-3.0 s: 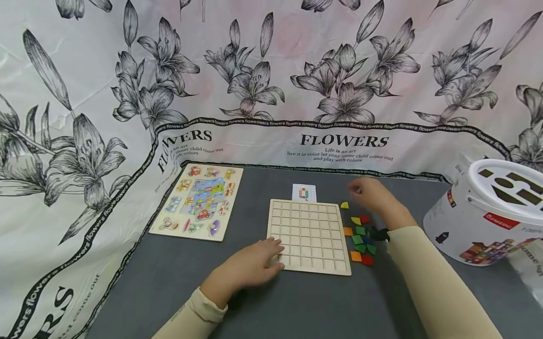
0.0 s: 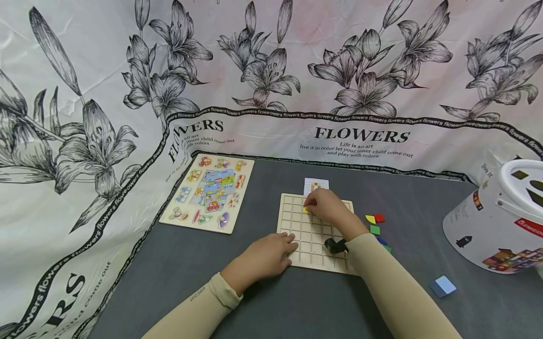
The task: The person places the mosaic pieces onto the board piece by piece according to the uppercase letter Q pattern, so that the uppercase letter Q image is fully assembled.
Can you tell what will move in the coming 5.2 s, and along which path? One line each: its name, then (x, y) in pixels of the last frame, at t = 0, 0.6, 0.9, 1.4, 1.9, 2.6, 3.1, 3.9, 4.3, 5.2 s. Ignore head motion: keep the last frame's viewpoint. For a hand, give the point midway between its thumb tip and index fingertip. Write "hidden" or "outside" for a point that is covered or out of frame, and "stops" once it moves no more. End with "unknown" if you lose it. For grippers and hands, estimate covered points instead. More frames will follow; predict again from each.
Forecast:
red square mosaic piece: (379, 218) (379, 218) (379, 218) (377, 217) (381, 217) (324, 201) (315, 207) stops
right hand: (309, 208) (342, 197) (378, 209) (381, 217) (385, 218) (329, 199) (321, 205) (320, 207) (339, 198) (373, 217)

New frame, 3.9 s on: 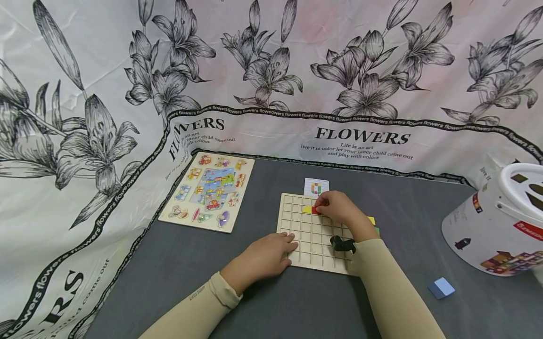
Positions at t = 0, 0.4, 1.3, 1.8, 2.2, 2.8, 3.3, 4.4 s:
yellow quarter-circle mosaic piece: (372, 219) (371, 219) (369, 218) (368, 218) (347, 203) (325, 205) (326, 209) (324, 210)
right hand: (320, 208) (339, 199) (373, 218) (371, 220) (346, 202) (331, 204) (333, 208) (329, 211)

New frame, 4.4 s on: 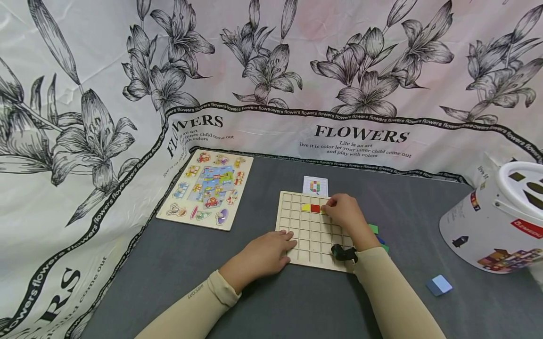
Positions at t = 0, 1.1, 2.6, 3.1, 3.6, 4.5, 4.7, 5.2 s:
green square mosaic piece: (374, 229) (374, 229) (372, 228) (333, 212) (325, 217) stops
right hand: (328, 209) (360, 204) (377, 225) (339, 210) (331, 214) (332, 215) (344, 210) (376, 231)

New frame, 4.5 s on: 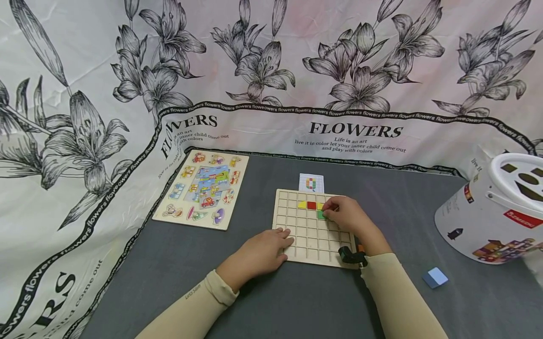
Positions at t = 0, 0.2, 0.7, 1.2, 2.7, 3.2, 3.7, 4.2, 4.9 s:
green square mosaic piece: (366, 233) (366, 233) (366, 233) (365, 233) (322, 222) stops
right hand: (328, 211) (340, 206) (372, 226) (369, 232) (328, 219) (326, 222) (343, 211) (357, 222) (361, 222)

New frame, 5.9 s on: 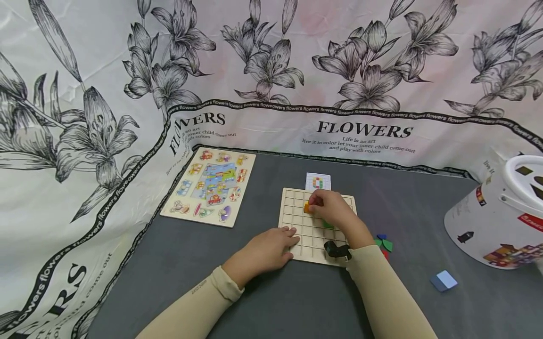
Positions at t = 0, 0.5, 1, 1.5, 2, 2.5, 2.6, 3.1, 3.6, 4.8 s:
orange square mosaic piece: (370, 251) (370, 251) (370, 251) (370, 251) (370, 251) (370, 251) (370, 251) (368, 242) (308, 217) (307, 221)
right hand: (314, 207) (312, 209) (313, 210) (345, 205) (379, 236) (369, 250) (369, 250) (366, 240) (314, 215) (312, 216)

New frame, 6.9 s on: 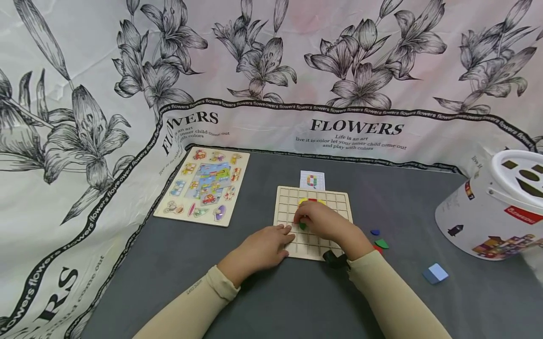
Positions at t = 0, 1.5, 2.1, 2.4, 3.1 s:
right hand: (303, 222) (303, 228) (351, 212) (379, 228) (377, 250)

